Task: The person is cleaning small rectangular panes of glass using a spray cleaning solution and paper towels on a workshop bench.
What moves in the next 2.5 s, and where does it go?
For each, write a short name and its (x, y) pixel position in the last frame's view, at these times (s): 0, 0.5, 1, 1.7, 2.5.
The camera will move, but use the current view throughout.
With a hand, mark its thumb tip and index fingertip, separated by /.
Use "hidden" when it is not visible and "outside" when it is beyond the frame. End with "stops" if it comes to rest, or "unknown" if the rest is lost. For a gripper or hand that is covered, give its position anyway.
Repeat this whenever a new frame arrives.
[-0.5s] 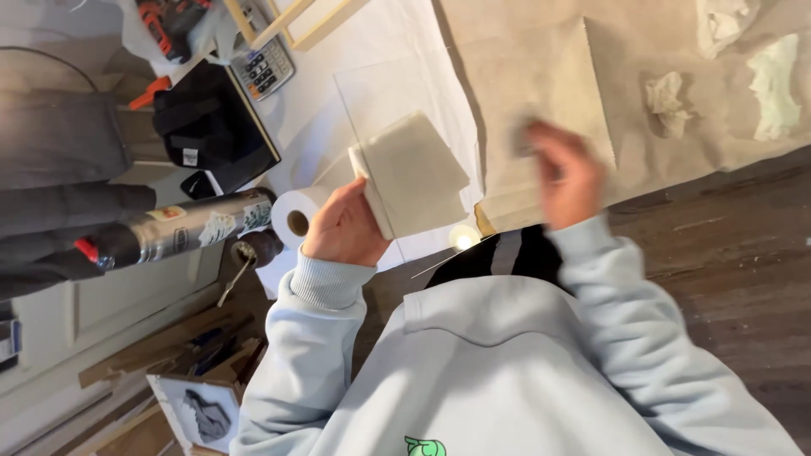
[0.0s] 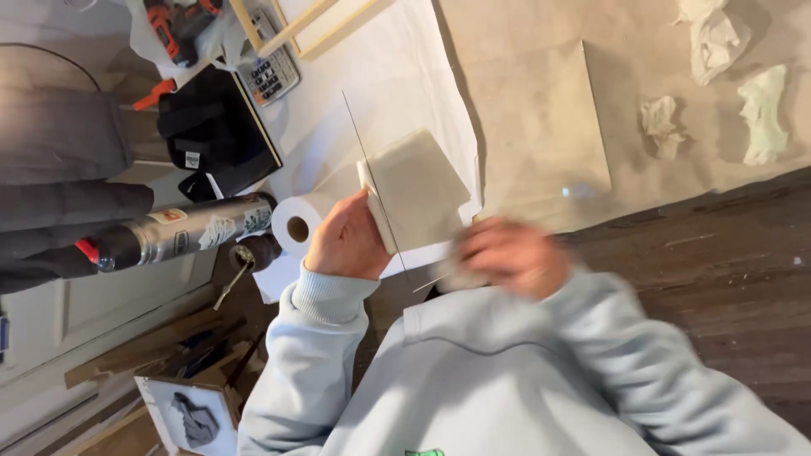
clear rectangular glass pane: (422, 181) (422, 178) (419, 179) (416, 190) (407, 170)
crumpled paper towel wad: (456, 262) (435, 181) (471, 116) (405, 78) (576, 87)
left hand: (358, 191)/(391, 177) (350, 184)/(403, 169) (325, 189)/(395, 164) (341, 195)/(391, 166) (319, 184)/(381, 164)
right hand: (469, 256)/(465, 249) (470, 203)/(460, 195) (468, 142)/(447, 122) (438, 112)/(424, 88) (570, 124)/(558, 93)

